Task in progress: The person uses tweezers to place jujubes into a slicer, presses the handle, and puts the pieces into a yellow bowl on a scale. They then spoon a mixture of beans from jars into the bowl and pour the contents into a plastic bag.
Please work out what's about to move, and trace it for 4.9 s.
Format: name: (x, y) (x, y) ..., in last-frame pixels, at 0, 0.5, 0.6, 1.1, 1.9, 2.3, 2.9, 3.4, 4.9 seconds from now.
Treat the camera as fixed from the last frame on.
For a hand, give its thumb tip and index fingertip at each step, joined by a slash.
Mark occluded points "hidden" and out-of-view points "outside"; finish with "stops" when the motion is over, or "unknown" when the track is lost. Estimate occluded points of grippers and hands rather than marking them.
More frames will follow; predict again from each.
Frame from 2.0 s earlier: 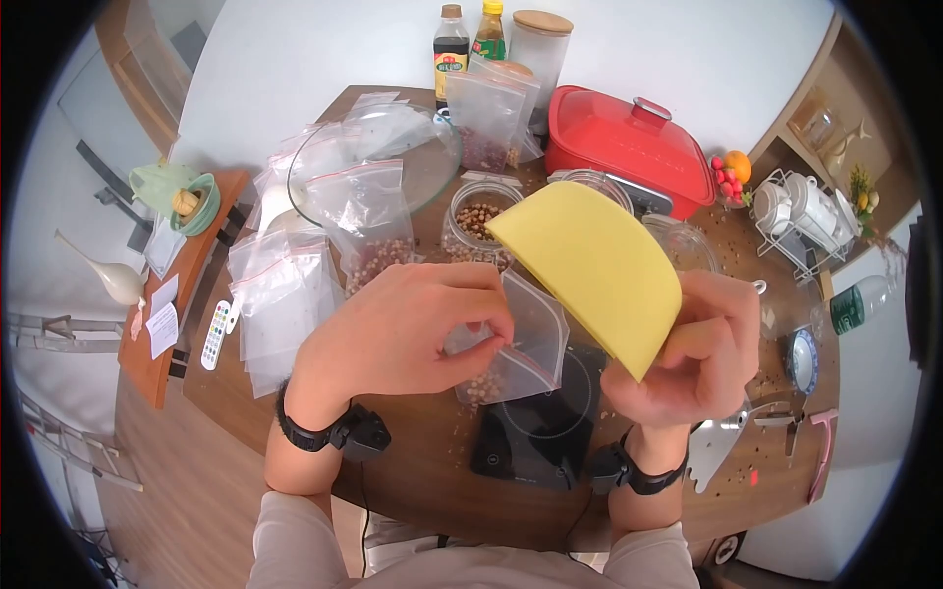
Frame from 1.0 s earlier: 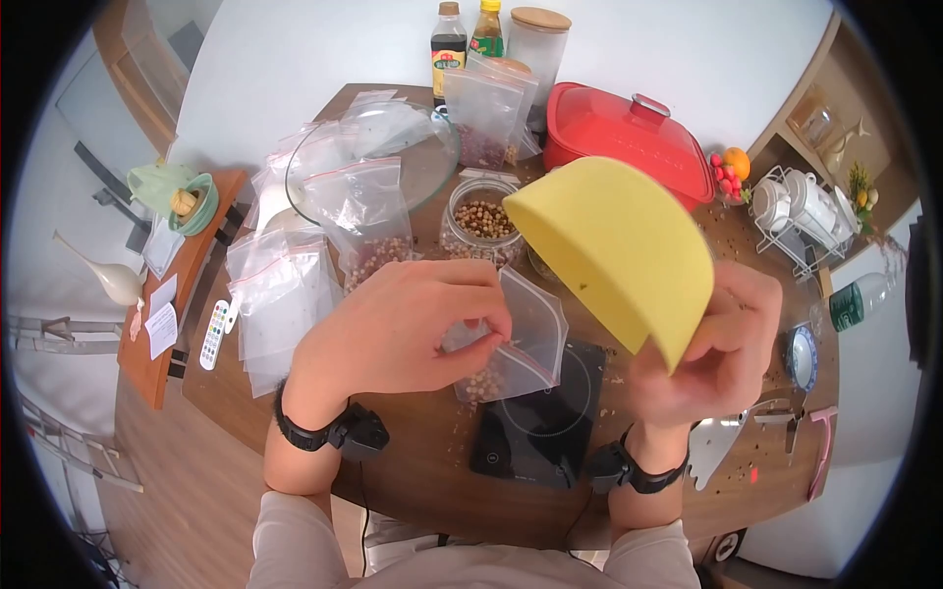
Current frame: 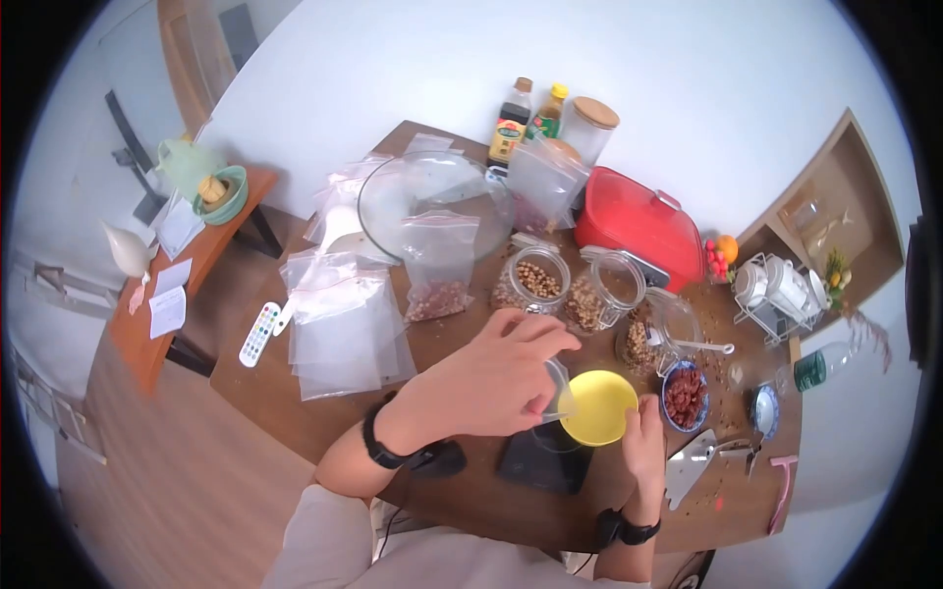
yellow bowl: (598, 408) (571, 418) stops
clear zip bag with beans: (554, 392) (471, 312) (448, 283) stops
empty clear zip bag: hidden hidden hidden (339, 336) (497, 416) (480, 367) (461, 405) stops
clip-top glass jar of beans: (654, 333) (654, 333) (654, 333) (654, 333) (654, 333) (654, 333) (654, 333) (655, 331) (649, 356)
left hand: (537, 419)/(523, 410) (462, 290)/(448, 283) (424, 268)/(413, 257) (313, 313)/(316, 303) (494, 411)/(495, 415) (502, 363)/(526, 344) (644, 402)/(657, 396) (633, 370)/(641, 365) (602, 353)/(609, 348)
right hand: (635, 404)/(638, 402) (610, 422)/(622, 414) (615, 425)/(628, 417) (631, 435)/(641, 428) (555, 478)/(556, 446) (590, 473)/(592, 456) (738, 344)/(764, 346) (696, 338)/(710, 318) (697, 344)/(702, 348)

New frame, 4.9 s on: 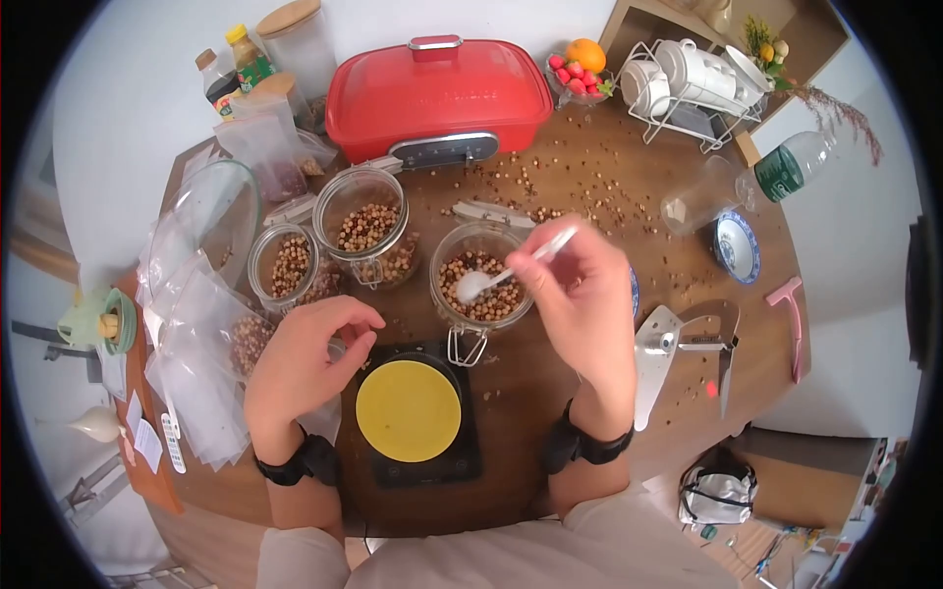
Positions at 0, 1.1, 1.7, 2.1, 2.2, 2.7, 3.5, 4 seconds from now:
white long-handled spoon: (514, 265) (537, 253) (560, 254) (488, 322) (464, 333) (413, 383) (521, 258) (524, 261)
left hand: (365, 339)/(374, 325) (369, 369)/(366, 346) (373, 373)/(365, 364) (372, 375)/(370, 360) (371, 374)/(370, 360) (370, 375)/(368, 363) (386, 361)/(381, 345) (384, 359)/(378, 344)
right hand: (514, 256)/(529, 259) (605, 197)/(576, 226) (662, 207)/(632, 222) (569, 214)/(543, 248) (515, 236)/(498, 273) (422, 368)/(423, 375) (560, 227)/(541, 243) (563, 204)/(541, 244)

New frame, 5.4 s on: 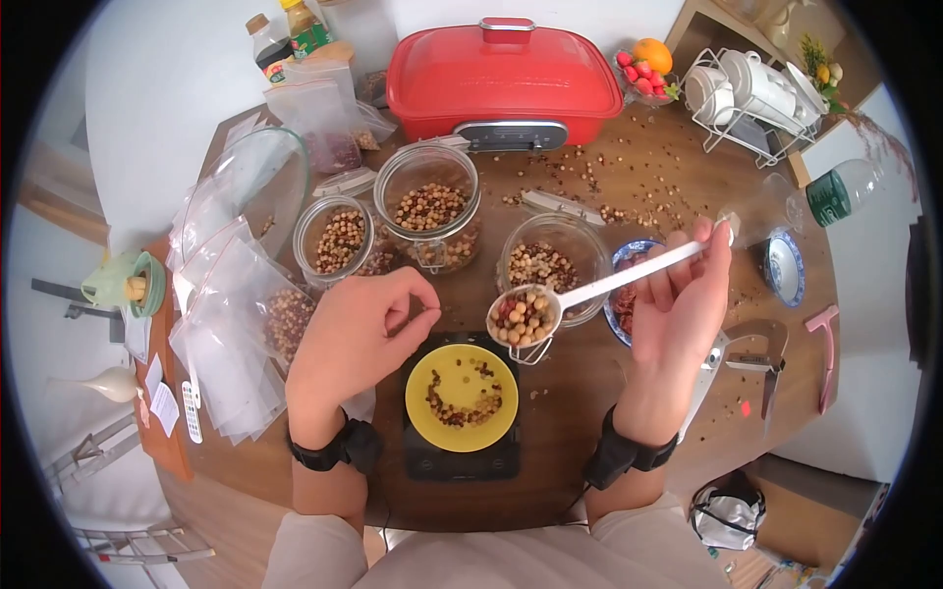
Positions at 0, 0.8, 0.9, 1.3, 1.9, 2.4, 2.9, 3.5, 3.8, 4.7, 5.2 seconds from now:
white long-handled spoon: (614, 280) (553, 317) (551, 318) (537, 323) (472, 394) (698, 376) (748, 388) (746, 377) (750, 377) (754, 373) (747, 371)
clip-top glass jar of beans: (551, 268) (551, 268) (551, 268) (551, 268) (551, 268) (551, 268) (551, 257) (568, 235) stops
left hand: (428, 321)/(421, 312) (418, 313)/(396, 314) (418, 313)/(396, 313) (418, 314)/(398, 314) (419, 317)/(403, 315) (507, 368)/(521, 313) (541, 319)/(530, 288) (490, 356)/(492, 330) (482, 355)/(494, 337) (508, 340)/(505, 326) (513, 347)/(508, 334)
right hand: (727, 223)/(697, 239) (650, 219)/(613, 260) (646, 219)/(607, 262) (605, 239)/(565, 283) (491, 396)/(492, 399) (848, 346)/(794, 365) (862, 358)/(821, 372) (860, 355)/(824, 368) stops

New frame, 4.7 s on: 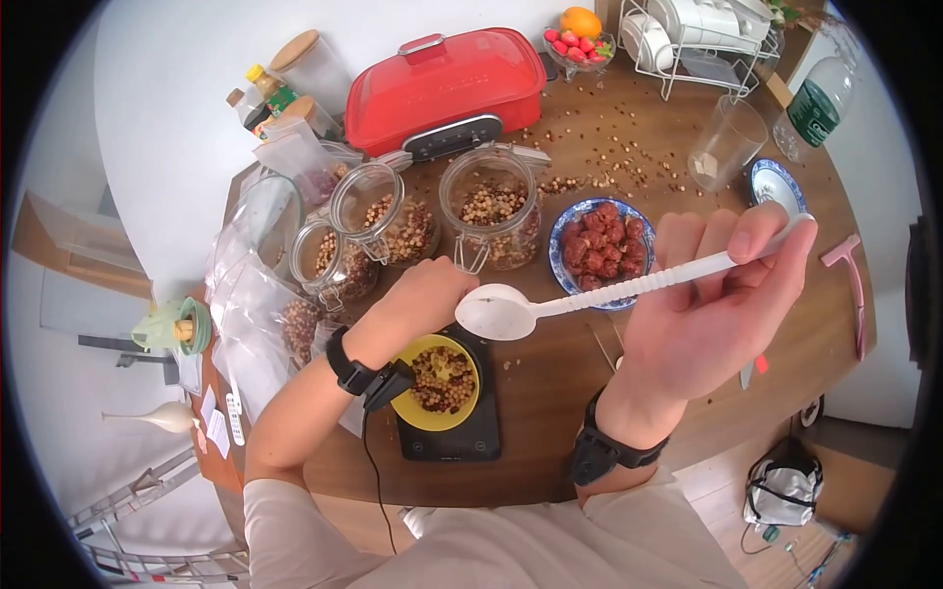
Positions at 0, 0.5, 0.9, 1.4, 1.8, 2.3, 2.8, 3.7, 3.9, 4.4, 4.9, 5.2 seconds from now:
white long-handled spoon: (626, 289) (622, 289) (606, 294) (566, 302) (567, 299) (568, 301) (573, 212) (491, 209) (491, 209) (465, 194) (395, 222) (365, 233)
clip-top glass jar of beans: (383, 215) (383, 215) (383, 215) (383, 215) (383, 215) (383, 215) (383, 215) (383, 215) (383, 215) (386, 213) (398, 255) (397, 257)
left hand: (468, 315)/(463, 303) (460, 318)/(455, 307) (388, 377)/(387, 367) (412, 432)/(392, 439) (433, 442)/(407, 448) (493, 481)/(518, 458) (482, 464)/(498, 448) (429, 462)/(410, 456) (414, 463)/(404, 453) (369, 253)/(355, 235) (362, 301)/(354, 285) (321, 295)/(313, 277)
right hand: (812, 228)/(746, 263) (814, 235)/(740, 260) (808, 230)/(733, 262) (770, 201)/(689, 249) (762, 201)/(683, 245) (764, 200)/(683, 250) (769, 190)/(694, 186) (499, 169)/(503, 200) (518, 158)/(510, 192) (591, 166)/(532, 176) (481, 189)/(444, 199) (372, 190)/(379, 214)

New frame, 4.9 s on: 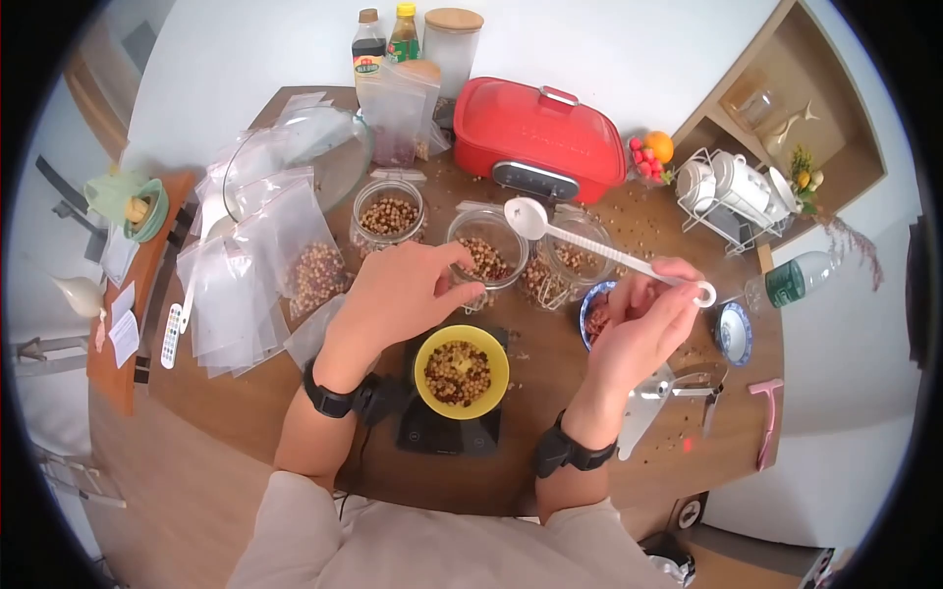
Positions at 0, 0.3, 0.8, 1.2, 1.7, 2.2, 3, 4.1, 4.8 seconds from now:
white long-handled spoon: (606, 250) (534, 233) (502, 231) (524, 233) (560, 228) (574, 237) (518, 295) (540, 221) (544, 229)
left hand: (474, 284)/(463, 265) (430, 258)/(427, 237) (443, 259)/(446, 243) (442, 259)/(448, 243) (437, 256)/(447, 238) (423, 242)/(435, 226) (425, 245)/(436, 229) (430, 250)/(439, 234) (431, 251)/(440, 235)
right hand: (693, 272)/(650, 258) (580, 214)/(551, 227) (510, 229)/(502, 231) (570, 204)/(550, 223) (638, 211)/(614, 219) (659, 220)/(639, 222) (535, 247)/(527, 276) (590, 201)/(565, 213) (617, 205)/(595, 214)

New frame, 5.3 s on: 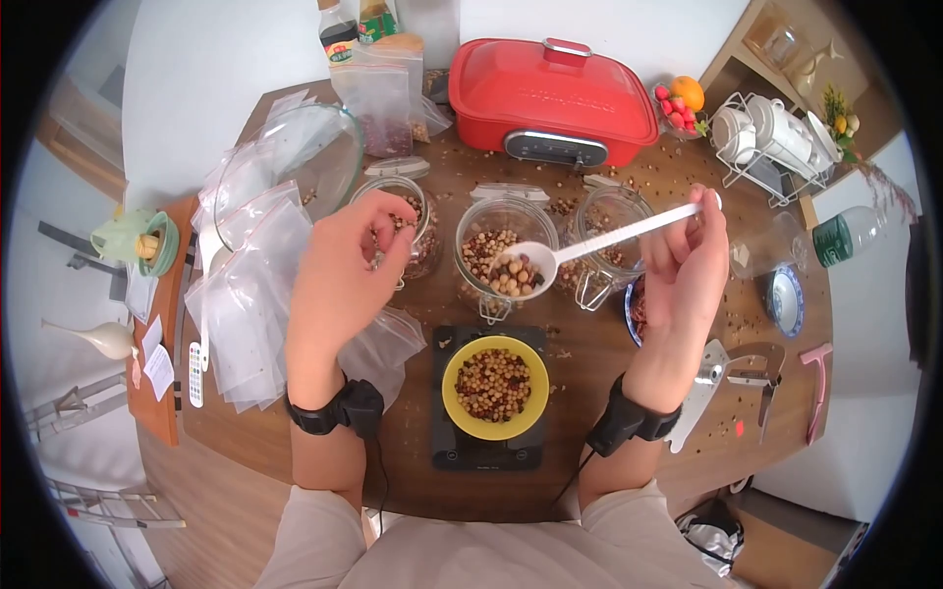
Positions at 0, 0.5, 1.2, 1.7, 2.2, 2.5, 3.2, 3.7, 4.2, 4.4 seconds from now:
yellow bowl: (495, 387) (495, 387) (495, 387) (495, 387) (495, 387) (495, 387) (495, 387) (495, 387) (497, 391) (486, 365)
empty clear zip bag: (382, 352) (382, 352) (382, 352) (382, 352) (382, 352) (382, 352) (382, 352) (382, 352) (368, 450) (375, 449)
white long-handled spoon: (607, 239) (565, 303) (524, 363) (628, 311) (630, 204) (592, 199) (524, 224) stops
clip-top glass jar of beans: (504, 253) (504, 253) (504, 253) (504, 253) (508, 238) (505, 215) stops
left hand: (402, 235)/(404, 222) (372, 221)/(374, 210) (384, 242)/(394, 228) (445, 288)/(445, 262) (501, 296)/(473, 270) (499, 271)/(473, 241) (384, 257)/(377, 220) (366, 386)/(375, 373) (364, 428)/(368, 418) (362, 430)/(360, 423)
right hand: (712, 191)/(687, 194) (620, 202)/(596, 237) (550, 336)/(557, 353) (766, 218)/(734, 268) (776, 224)/(734, 222) (721, 192)/(670, 194) (693, 184)/(681, 162) (583, 327)/(587, 339) (530, 368)/(554, 381) (542, 353)/(564, 375)

